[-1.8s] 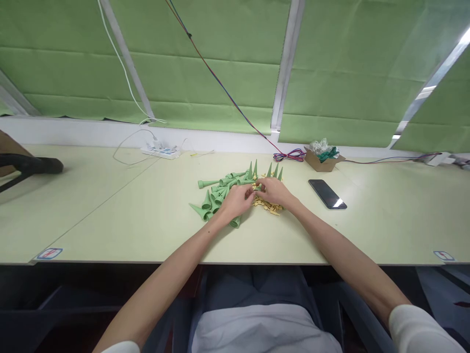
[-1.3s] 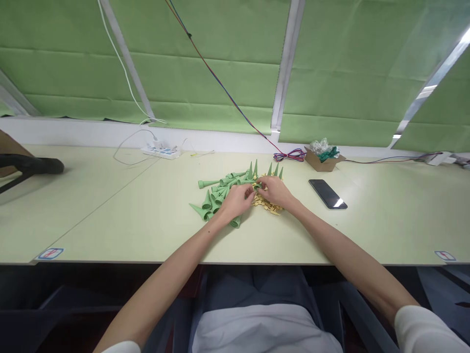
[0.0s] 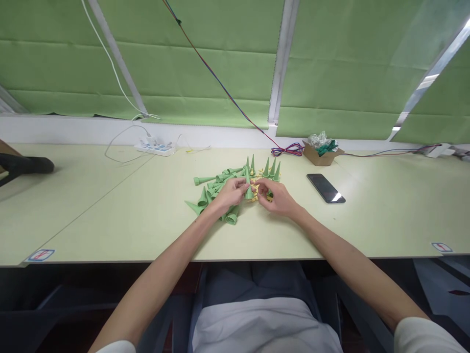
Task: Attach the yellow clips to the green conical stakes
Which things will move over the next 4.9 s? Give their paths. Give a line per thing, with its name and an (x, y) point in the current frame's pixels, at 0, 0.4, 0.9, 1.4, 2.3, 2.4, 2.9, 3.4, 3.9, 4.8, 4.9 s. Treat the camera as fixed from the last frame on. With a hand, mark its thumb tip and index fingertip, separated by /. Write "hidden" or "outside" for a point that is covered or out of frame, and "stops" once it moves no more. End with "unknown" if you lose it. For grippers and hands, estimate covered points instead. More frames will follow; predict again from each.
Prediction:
green conical stake: (249, 189) (249, 189) (250, 202) (249, 207) stops
yellow clip: hidden hidden hidden hidden (247, 185) (247, 185) (248, 186) (249, 186) (258, 179) (257, 182) (256, 185)
left hand: (255, 183)/(251, 189) (258, 181)/(251, 188) (264, 196)/(253, 200) (255, 198)/(255, 190) (248, 190)/(250, 193) (248, 189)/(250, 193) (248, 190)/(250, 194) (247, 190)/(250, 193) (258, 192)/(256, 193) (257, 188)/(257, 193) (256, 188)/(256, 193)
right hand: (261, 196)/(253, 188) (260, 197)/(254, 193) (262, 191)/(258, 193) (262, 195)/(259, 198) (254, 190)/(251, 191) (253, 190)/(251, 192) (253, 190)/(254, 192) (253, 188)/(255, 190) (261, 180)/(257, 180) (257, 184)/(259, 185) (257, 184)/(258, 187)

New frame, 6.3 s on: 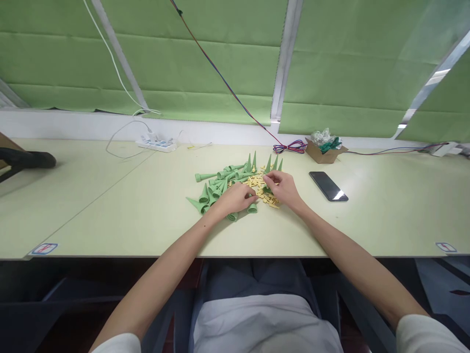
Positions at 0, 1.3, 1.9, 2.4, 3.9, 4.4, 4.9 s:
green conical stake: (252, 207) (250, 187) (250, 188) (250, 187) (255, 184) (256, 179) (257, 183)
yellow clip: (264, 176) (256, 184) (256, 185) (255, 184) (260, 180) stops
left hand: (258, 197)/(249, 206) (252, 182)/(247, 168) (253, 183)/(249, 167) (252, 184)/(249, 168) (255, 172)/(251, 166) (256, 171)/(254, 196) (265, 181)/(256, 195)
right hand: (264, 177)/(266, 183) (257, 185)/(259, 191) (256, 185)/(258, 193) (257, 186)/(259, 194) (260, 179)/(264, 188) (264, 176)/(263, 184) (265, 176)/(266, 184)

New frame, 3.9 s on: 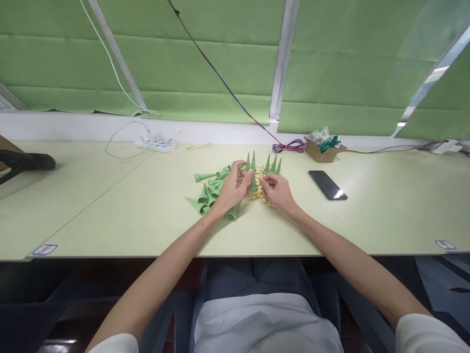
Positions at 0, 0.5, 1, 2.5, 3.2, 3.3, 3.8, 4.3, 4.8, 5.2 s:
left hand: (253, 172)/(250, 166) (255, 171)/(252, 195) (263, 181)/(255, 195) (259, 176)/(257, 187) (260, 186)/(257, 182) (260, 186)/(257, 180) (258, 174)/(257, 190) (263, 183)/(253, 192) (259, 186)/(259, 182) (257, 176)/(254, 188)

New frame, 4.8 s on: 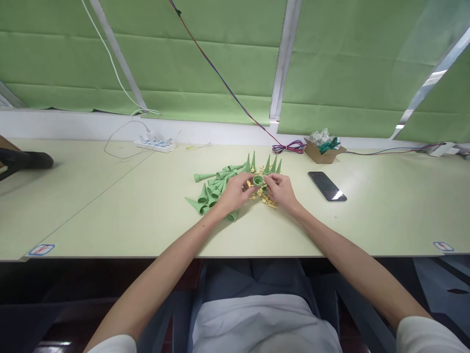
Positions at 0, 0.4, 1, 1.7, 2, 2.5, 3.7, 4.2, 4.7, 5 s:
left hand: (259, 187)/(259, 182) (257, 176)/(255, 189) (261, 182)/(253, 190) (258, 177)/(256, 185) (261, 178)/(259, 191) (263, 187)/(255, 191) (258, 176)/(254, 186) (263, 184)/(253, 189) (259, 186)/(257, 190) (259, 188)/(264, 185)

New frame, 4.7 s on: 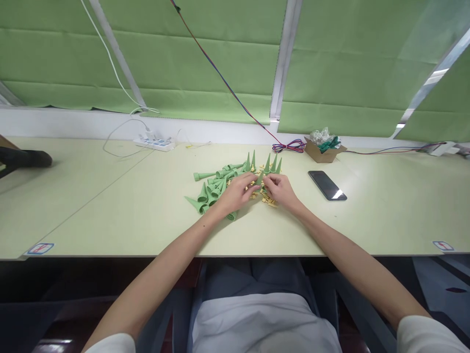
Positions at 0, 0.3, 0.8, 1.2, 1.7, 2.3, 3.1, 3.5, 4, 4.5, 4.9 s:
left hand: (259, 185)/(257, 189) (259, 187)/(264, 184) (259, 176)/(257, 185) (262, 181)/(258, 188) (262, 187)/(255, 191) (256, 188)/(264, 184) (262, 180)/(256, 186) (265, 185)/(254, 189) (260, 188)/(263, 188) (259, 184)/(261, 178) (261, 177)/(256, 187)

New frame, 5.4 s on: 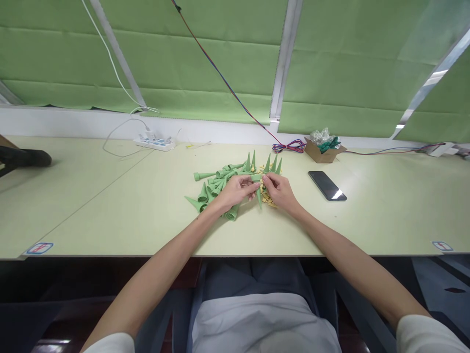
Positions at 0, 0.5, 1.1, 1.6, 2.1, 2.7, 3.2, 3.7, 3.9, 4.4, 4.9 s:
green conical stake: (258, 187) (259, 182) (263, 187) (258, 181) (255, 182) (259, 180) (265, 185) (264, 185) (263, 179) (260, 187) (259, 187)
left hand: (265, 186)/(255, 191) (260, 187)/(259, 189) (255, 187)/(266, 184) (259, 173)/(255, 182) (263, 179)/(252, 187) (262, 186)/(255, 191) (260, 191)/(269, 185) (261, 189)/(268, 182) (262, 185)/(261, 172) (263, 179)/(258, 188) (264, 185)/(255, 191)

